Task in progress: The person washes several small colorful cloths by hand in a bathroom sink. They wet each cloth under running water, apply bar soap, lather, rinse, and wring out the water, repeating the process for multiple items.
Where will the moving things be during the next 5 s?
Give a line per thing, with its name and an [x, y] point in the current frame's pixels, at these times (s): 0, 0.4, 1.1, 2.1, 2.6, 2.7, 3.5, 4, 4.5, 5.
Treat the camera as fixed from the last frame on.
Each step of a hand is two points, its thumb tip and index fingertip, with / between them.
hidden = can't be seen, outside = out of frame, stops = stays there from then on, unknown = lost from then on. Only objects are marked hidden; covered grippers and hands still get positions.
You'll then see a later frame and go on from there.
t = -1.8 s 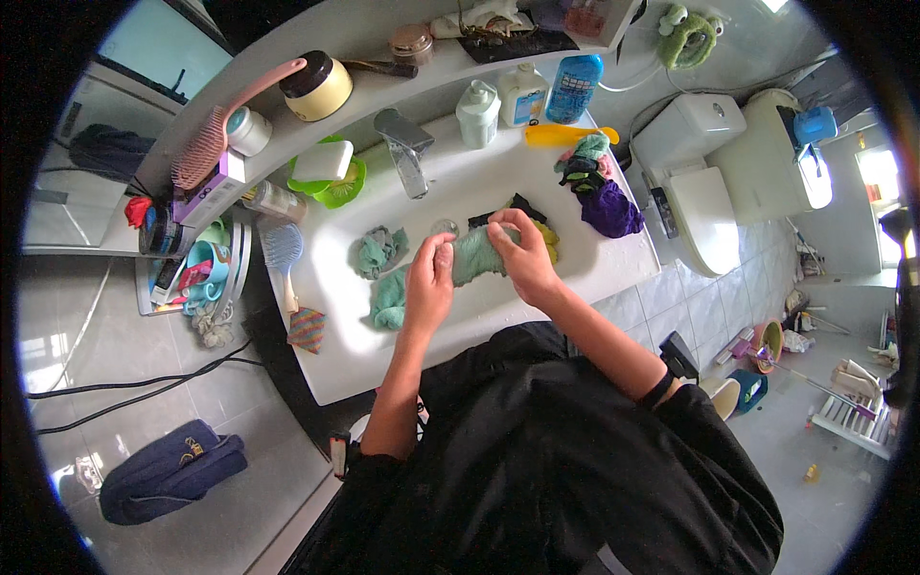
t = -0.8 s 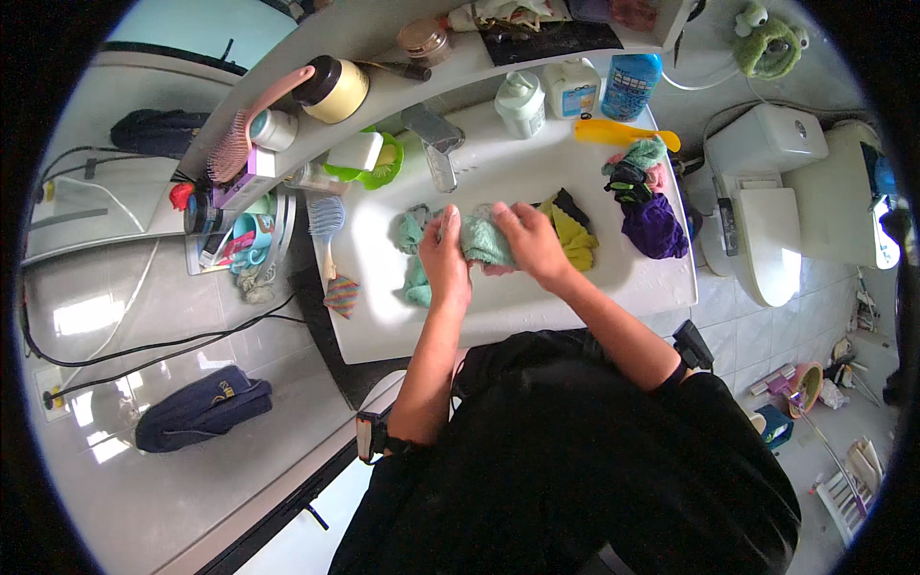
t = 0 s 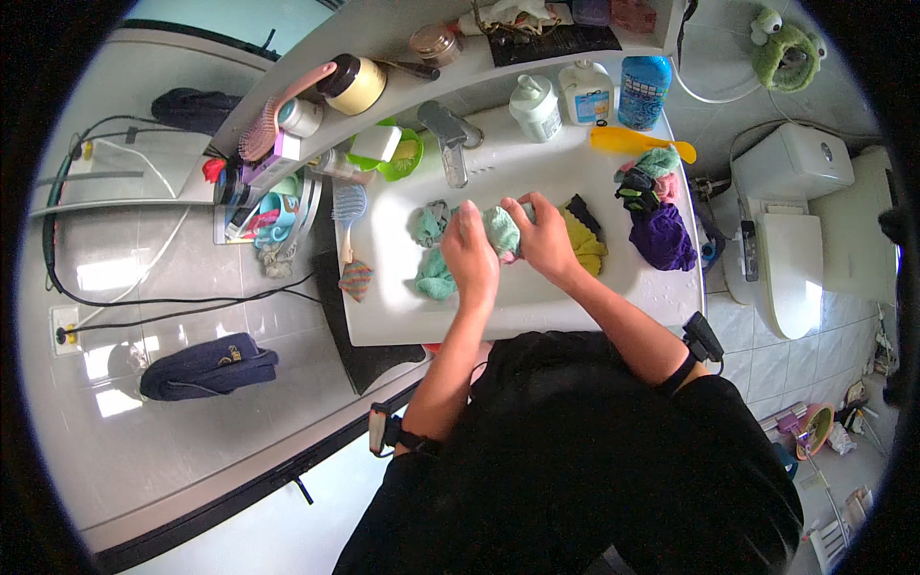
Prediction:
mint green and pink cloth: [500, 231] [494, 236] [498, 236] [482, 246] [486, 240] [494, 243] [501, 230] [506, 225] [512, 238] [514, 234]
left hand: [464, 209]/[487, 227] [460, 212]/[480, 232] [468, 200]/[476, 219] [444, 217]/[458, 229] [461, 215]/[473, 232] [463, 215]/[475, 228] [470, 198]/[475, 214] [481, 187]/[486, 205] [491, 203]/[497, 219] [486, 199]/[484, 219]
right hand: [504, 200]/[511, 214] [496, 203]/[510, 217] [500, 201]/[507, 213] [475, 213]/[487, 223] [492, 201]/[500, 211] [495, 197]/[505, 206] [501, 192]/[504, 209] [515, 191]/[518, 206] [518, 195]/[530, 198] [512, 196]/[524, 198]

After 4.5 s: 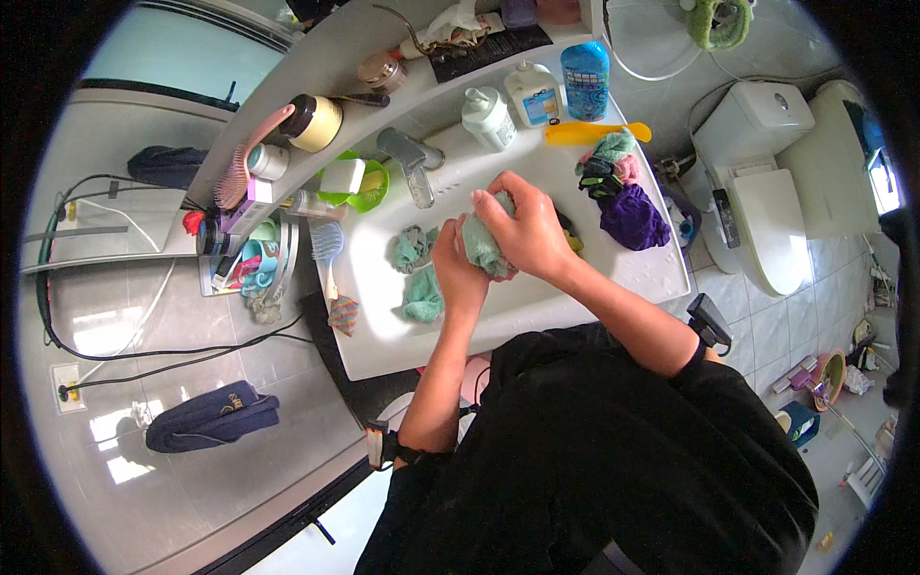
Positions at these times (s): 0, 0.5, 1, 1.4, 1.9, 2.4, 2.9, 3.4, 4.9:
mint green and pink cloth: [483, 244] [483, 239] [464, 241] [456, 236] [465, 246] [482, 235] [476, 247] [476, 246] [451, 275]
left hand: [457, 215]/[466, 230] [449, 210]/[452, 230] [441, 217]/[440, 232] [439, 212]/[441, 229] [442, 226]/[447, 239] [458, 215]/[459, 231] [460, 232]/[470, 245] [471, 239]/[476, 241] [422, 229]/[439, 250]
right hand: [480, 201]/[493, 203] [475, 203]/[488, 204] [469, 203]/[472, 215] [461, 199]/[464, 214] [466, 197]/[469, 203] [479, 193]/[483, 202] [476, 193]/[483, 202] [469, 201]/[474, 211] [459, 251]/[481, 256]

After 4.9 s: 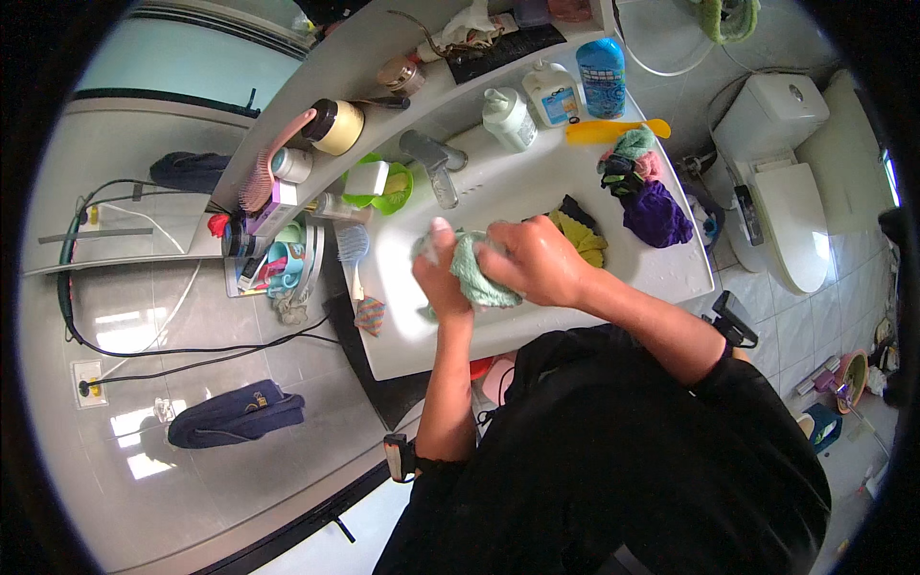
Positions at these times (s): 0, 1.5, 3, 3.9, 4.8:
mint green and pink cloth: [476, 273] [481, 249] [468, 254] [478, 229] [489, 223]
left hand: [447, 228]/[464, 249] [461, 228]/[476, 235] [419, 227]/[444, 244] [454, 218]/[465, 223] [469, 207]/[490, 226]
right hand: [482, 249]/[505, 254] [487, 200]/[497, 230] [464, 232]/[472, 246] [478, 182]/[478, 211] [497, 175]/[498, 206]

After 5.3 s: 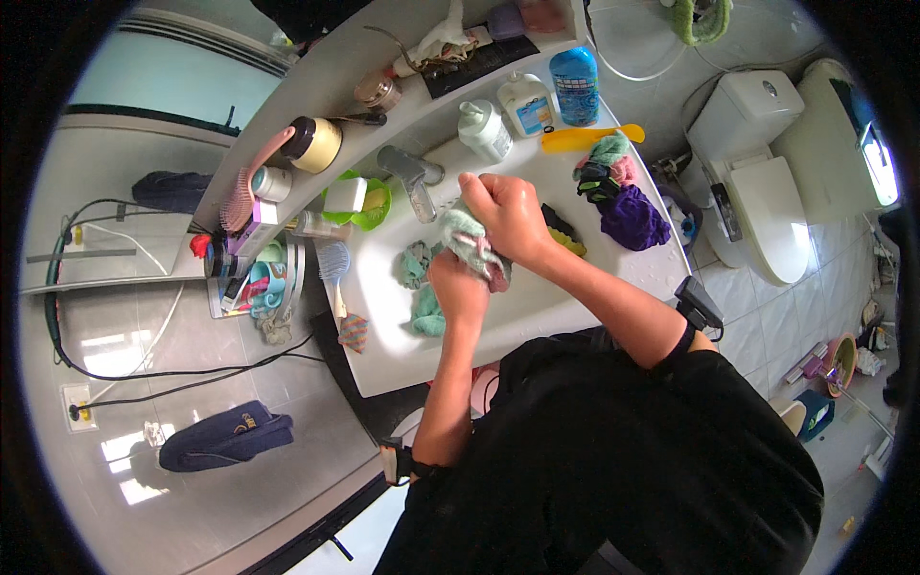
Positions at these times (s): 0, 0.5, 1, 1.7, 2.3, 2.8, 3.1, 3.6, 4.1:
mint green and pink cloth: [470, 243] [466, 256] [452, 267] [453, 263] [463, 250] [464, 254] [464, 244] [448, 270] [495, 254]
left hand: [476, 237]/[468, 241] [470, 246]/[472, 248] [472, 248]/[462, 239] [445, 247]/[441, 253] [434, 233]/[446, 253] [442, 242]/[442, 246] [430, 225]/[446, 244] [416, 229]/[426, 242] [450, 231]/[455, 244]
right hand: [467, 184]/[479, 213] [457, 197]/[473, 220] [449, 222]/[468, 237] [446, 235]/[475, 244] [457, 212]/[480, 229] [459, 221]/[479, 233] [455, 210]/[477, 227] [456, 253]/[471, 256] [475, 227]/[485, 238]

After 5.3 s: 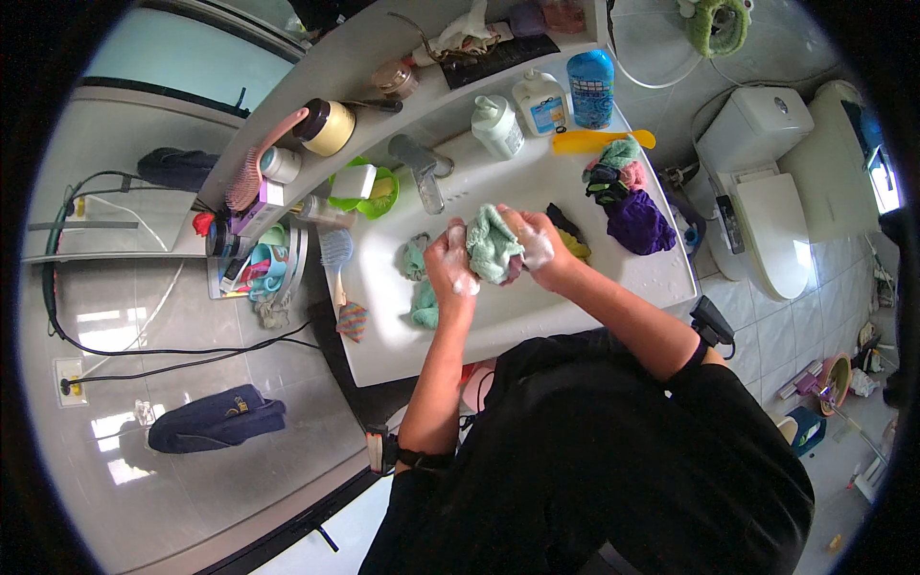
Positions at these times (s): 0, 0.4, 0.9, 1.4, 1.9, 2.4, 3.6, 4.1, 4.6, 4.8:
mint green and pink cloth: [492, 246] [491, 252] [468, 260] [471, 270] [482, 258] [484, 271] [502, 257] [509, 242] [496, 248] [513, 237]
left hand: [448, 220]/[465, 243] [448, 230]/[465, 241] [426, 240]/[445, 252] [450, 318]/[420, 285] [425, 268]/[427, 247] [424, 241]/[445, 252] [466, 236]/[458, 263] [485, 226]/[473, 246] [483, 193]/[476, 222] [484, 203]/[478, 229]
right hand: [506, 204]/[497, 225] [495, 224]/[489, 238] [480, 228]/[482, 248] [508, 234]/[507, 224] [518, 197]/[505, 215] [503, 211]/[502, 244] [503, 212]/[521, 214] [511, 194]/[519, 210] [507, 216]/[511, 230] [514, 199]/[522, 208]

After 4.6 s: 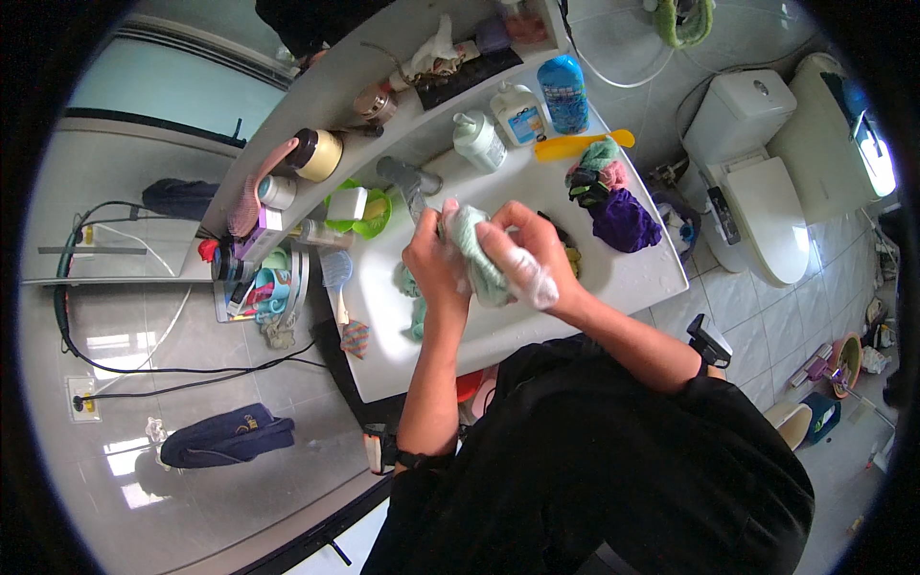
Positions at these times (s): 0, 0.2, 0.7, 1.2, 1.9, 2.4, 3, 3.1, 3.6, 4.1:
mint green and pink cloth: [477, 256] [492, 244] [503, 225] [483, 255] [506, 237] [506, 242] [492, 257] [489, 259] [479, 258] [481, 259]
left hand: [460, 205]/[458, 233] [462, 214]/[460, 239] [489, 227]/[478, 238] [452, 208]/[452, 235] [483, 234]/[478, 261] [502, 246]/[491, 260] [471, 241]/[457, 262] [462, 241]/[447, 260] [455, 237]/[440, 256] [475, 251]/[452, 264]
right hand: [484, 225]/[491, 238] [490, 208]/[500, 216] [499, 195]/[513, 202] [482, 230]/[493, 231] [506, 185]/[514, 197] [513, 171]/[526, 188] [493, 234]/[517, 229] [490, 251]/[514, 242] [484, 250]/[510, 245] [492, 225]/[514, 231]

